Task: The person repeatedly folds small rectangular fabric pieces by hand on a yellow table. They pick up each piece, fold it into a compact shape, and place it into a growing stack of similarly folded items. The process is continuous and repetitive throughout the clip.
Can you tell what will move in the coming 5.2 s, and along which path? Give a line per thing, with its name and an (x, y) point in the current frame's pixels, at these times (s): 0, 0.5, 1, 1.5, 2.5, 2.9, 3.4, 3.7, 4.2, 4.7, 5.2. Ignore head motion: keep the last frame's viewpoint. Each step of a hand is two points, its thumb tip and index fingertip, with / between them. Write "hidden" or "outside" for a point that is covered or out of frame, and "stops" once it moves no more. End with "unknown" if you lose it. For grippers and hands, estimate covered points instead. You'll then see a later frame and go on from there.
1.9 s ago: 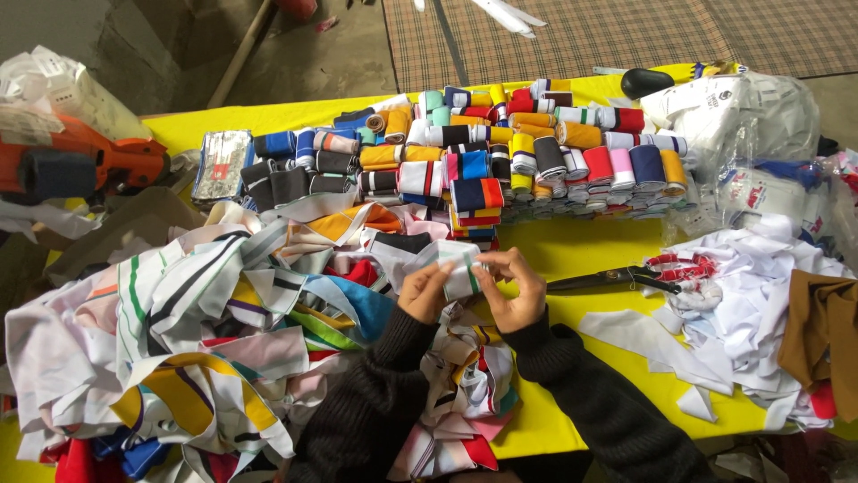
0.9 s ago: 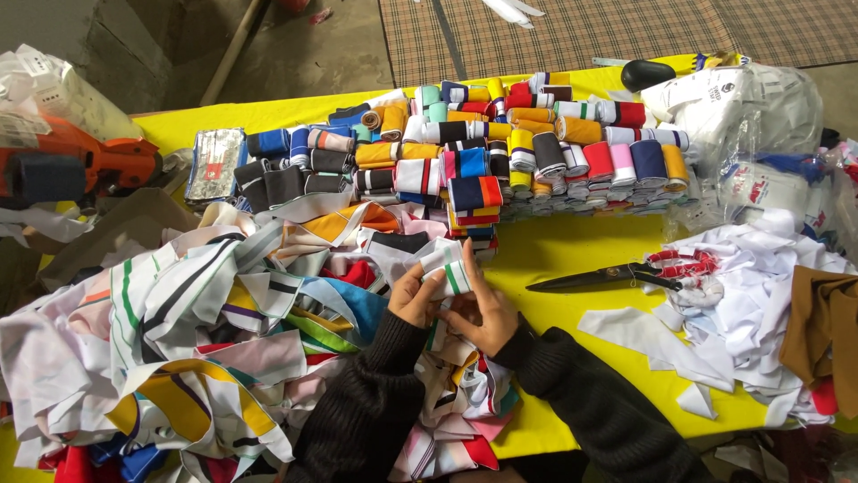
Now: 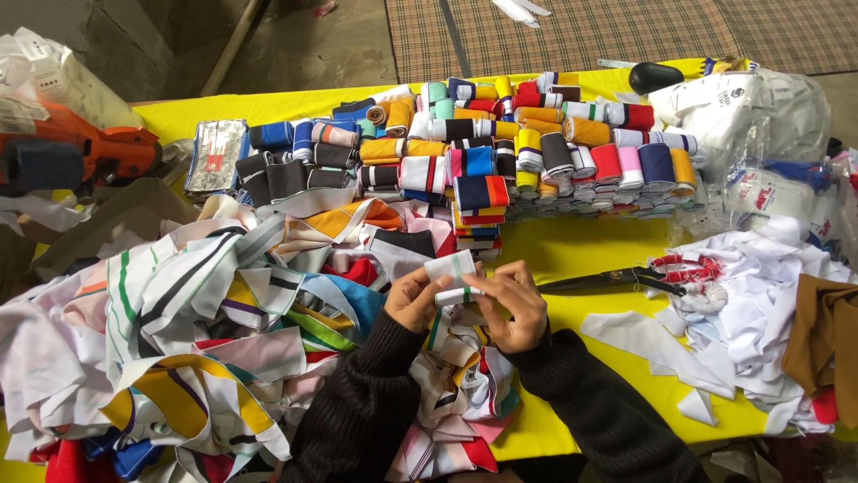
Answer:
left hand: (450, 274)/(455, 257) (442, 272)/(450, 256) (448, 276)/(440, 251) (448, 275)/(440, 248) (444, 291)/(446, 256) (464, 289)/(450, 249) (446, 275)/(441, 254) (457, 286)/(451, 262) (464, 290)/(471, 277) (454, 277)/(466, 299) (459, 277)/(465, 283)
right hand: (481, 293)/(469, 281) (475, 281)/(473, 266) (440, 316)/(468, 247) (459, 299)/(475, 249) (479, 277)/(487, 263) (473, 279)/(477, 281) (471, 286)/(457, 276) (472, 293)/(465, 285) (484, 276)/(481, 269) (468, 285)/(467, 271) (476, 281)/(483, 264)

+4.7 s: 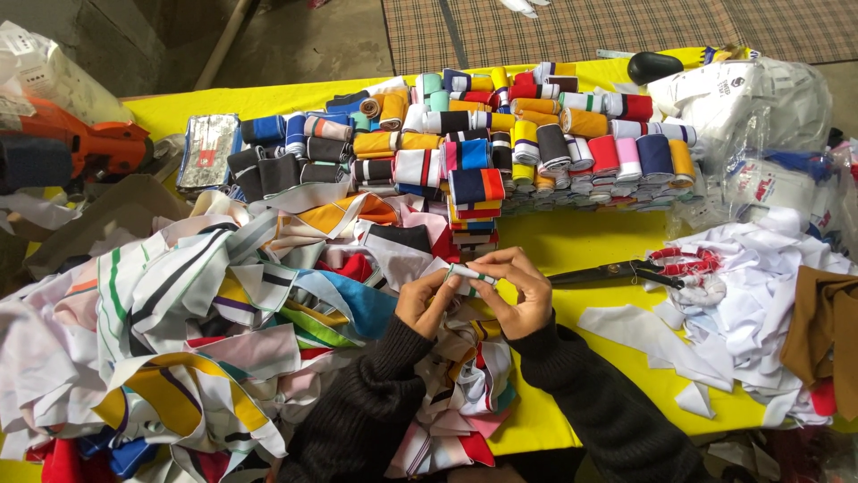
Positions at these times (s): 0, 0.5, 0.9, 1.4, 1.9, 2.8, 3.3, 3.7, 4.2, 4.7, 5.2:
white fabric strip with green stripe: (466, 272) (473, 276) (480, 280) (525, 150) (518, 141) (517, 152) stops
white fabric strip with yellow and teal stripes: hidden hidden hidden (454, 283) (454, 283) (446, 289) (500, 253) (467, 275) (468, 282) (465, 282) (493, 268)
left hand: (455, 273)/(468, 295) (461, 273)/(466, 278) (459, 273)/(455, 243) (447, 266)/(451, 240) (445, 267)/(449, 241) (431, 259)/(434, 240) (458, 296)/(447, 284) (443, 280)/(445, 275) (440, 275)/(448, 274) (445, 276)/(448, 278) (426, 270)/(433, 255)
right hand: (469, 280)/(469, 266) (477, 276)/(485, 260) (492, 288)/(482, 284) (530, 167)/(529, 152) (520, 155)/(522, 141) (458, 282)/(470, 276) (557, 225)/(546, 225) (470, 284)/(470, 273) (460, 297)/(457, 268) (451, 300)/(470, 298) (546, 259)/(540, 277)

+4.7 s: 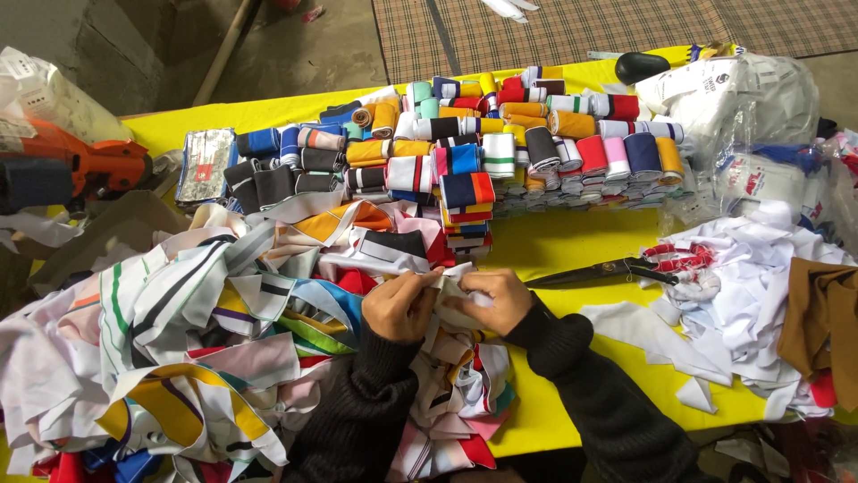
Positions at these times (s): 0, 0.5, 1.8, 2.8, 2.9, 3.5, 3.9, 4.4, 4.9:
white fabric strip with yellow and teal stripes: (456, 284) (481, 270) (479, 289) (473, 274) (468, 278) (446, 275) (464, 275) (464, 282) (458, 311)
left hand: (436, 279)/(439, 281) (417, 274)/(423, 259) (440, 288)/(435, 280) (434, 282)/(449, 301) (439, 287)/(464, 313) (429, 253)/(437, 264) (437, 275)/(412, 257) (460, 298)/(451, 290) (464, 311)/(446, 290)
right hand: (444, 303)/(464, 301) (534, 259)/(530, 278) (515, 261)/(544, 282) (468, 290)/(468, 244) (464, 298)/(463, 252) (468, 296)/(465, 256) (495, 266)/(491, 262) (487, 279)/(483, 259) (468, 334)/(464, 308)

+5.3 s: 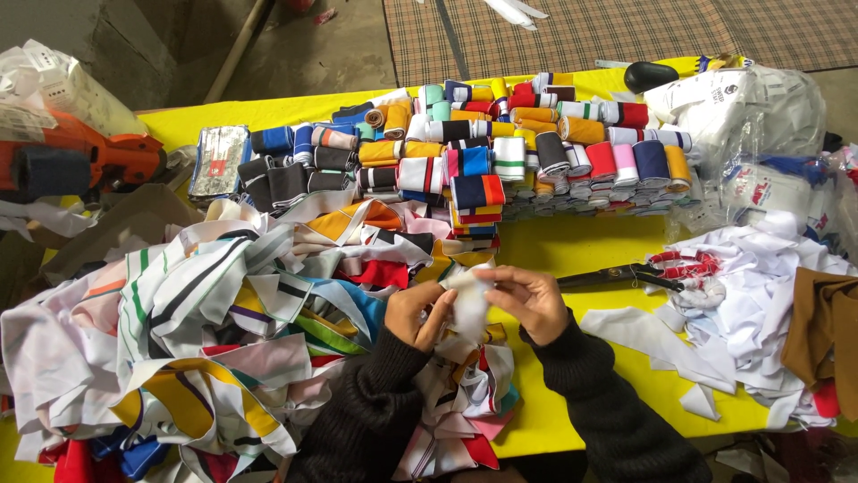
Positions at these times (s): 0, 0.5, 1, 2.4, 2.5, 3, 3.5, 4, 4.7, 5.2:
white fabric strip with yellow and teal stripes: (468, 298) (460, 293) (450, 296) (456, 284) (455, 285) (456, 286) (446, 292) (443, 287) (482, 286) (461, 299)
left hand: (456, 291)/(446, 316) (454, 285)/(464, 291) (440, 279)/(449, 279) (454, 291)/(455, 270) (454, 293)/(455, 272) (453, 292)/(453, 269) (446, 281)/(452, 258) (433, 277)/(417, 241) (431, 295)/(452, 269) (442, 269)/(477, 290)
right hand: (483, 298)/(475, 280) (483, 295)/(466, 281) (461, 314)/(451, 312) (460, 312)/(465, 292) (465, 303)/(457, 299) (465, 311)/(452, 308) (456, 329)/(446, 326) (468, 315)/(459, 313) (504, 274)/(498, 268) (478, 308)/(472, 301)

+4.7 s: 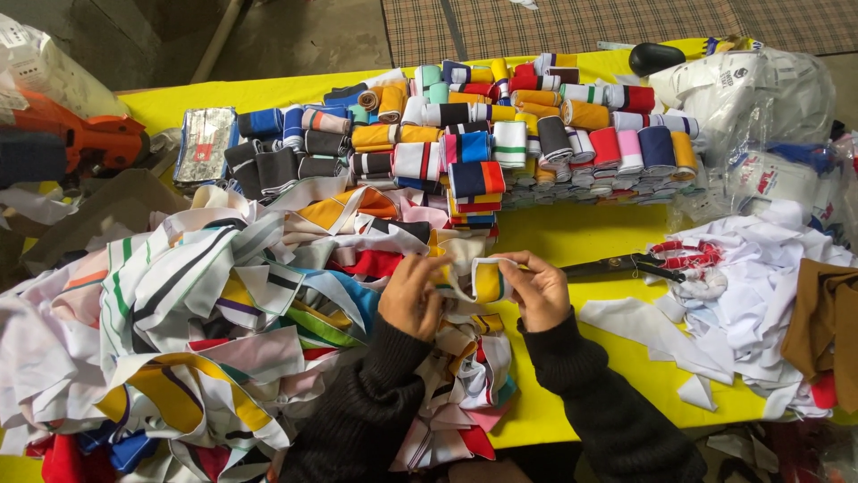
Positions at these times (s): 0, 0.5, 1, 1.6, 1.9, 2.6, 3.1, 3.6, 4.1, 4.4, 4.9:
white fabric strip with yellow and teal stripes: (480, 279) (458, 292) (447, 286) (454, 278) (452, 282) (451, 284) (448, 284) (451, 287) (445, 286) stops
left hand: (427, 287)/(449, 261) (439, 260)/(475, 282) (427, 269)/(438, 275) (465, 299)/(463, 288) (456, 287)/(458, 275) (451, 289)/(457, 276) (442, 284)/(448, 273) (440, 276)/(456, 275) (450, 281)/(454, 277) (449, 277)/(448, 272) (443, 276)/(452, 273)
right hand: (503, 266)/(497, 260) (476, 302)/(470, 295) (471, 307)/(462, 299) (470, 287)/(470, 281) (468, 289)/(472, 273) (475, 286)/(471, 273) (464, 307)/(455, 302) (463, 302)/(461, 279) (464, 293)/(464, 287) (461, 300)/(462, 287) (458, 318)/(449, 310)

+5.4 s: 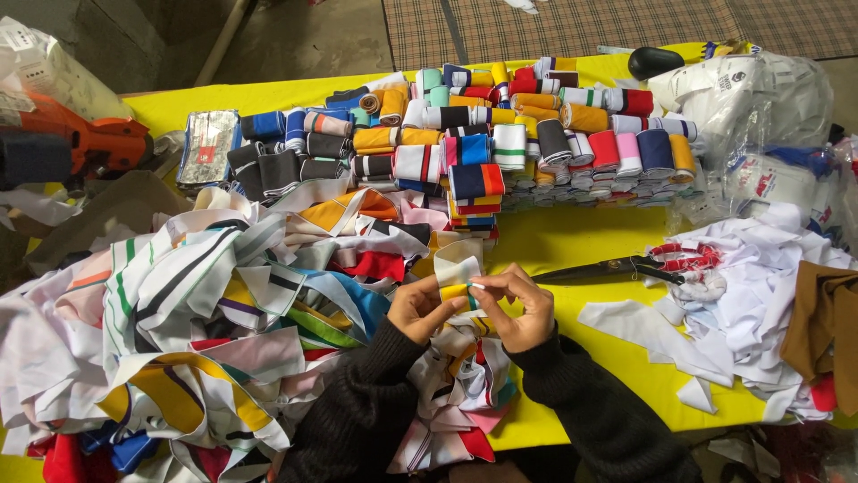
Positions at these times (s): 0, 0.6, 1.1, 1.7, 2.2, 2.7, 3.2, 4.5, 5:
left hand: (465, 298)/(467, 270) (444, 282)/(444, 258) (440, 273)/(444, 255) (441, 281)/(443, 258) (461, 294)/(464, 271) (445, 277)/(447, 259) (447, 277)/(445, 259) (449, 277)/(446, 255) (449, 279)/(449, 268)
right hand: (473, 292)/(474, 282) (471, 291)/(474, 265) (459, 302)/(468, 268) (465, 309)/(451, 301) (479, 286)/(473, 277) (441, 332)/(478, 249) (472, 290)/(464, 266) (469, 286)/(474, 274) (464, 291)/(483, 270)

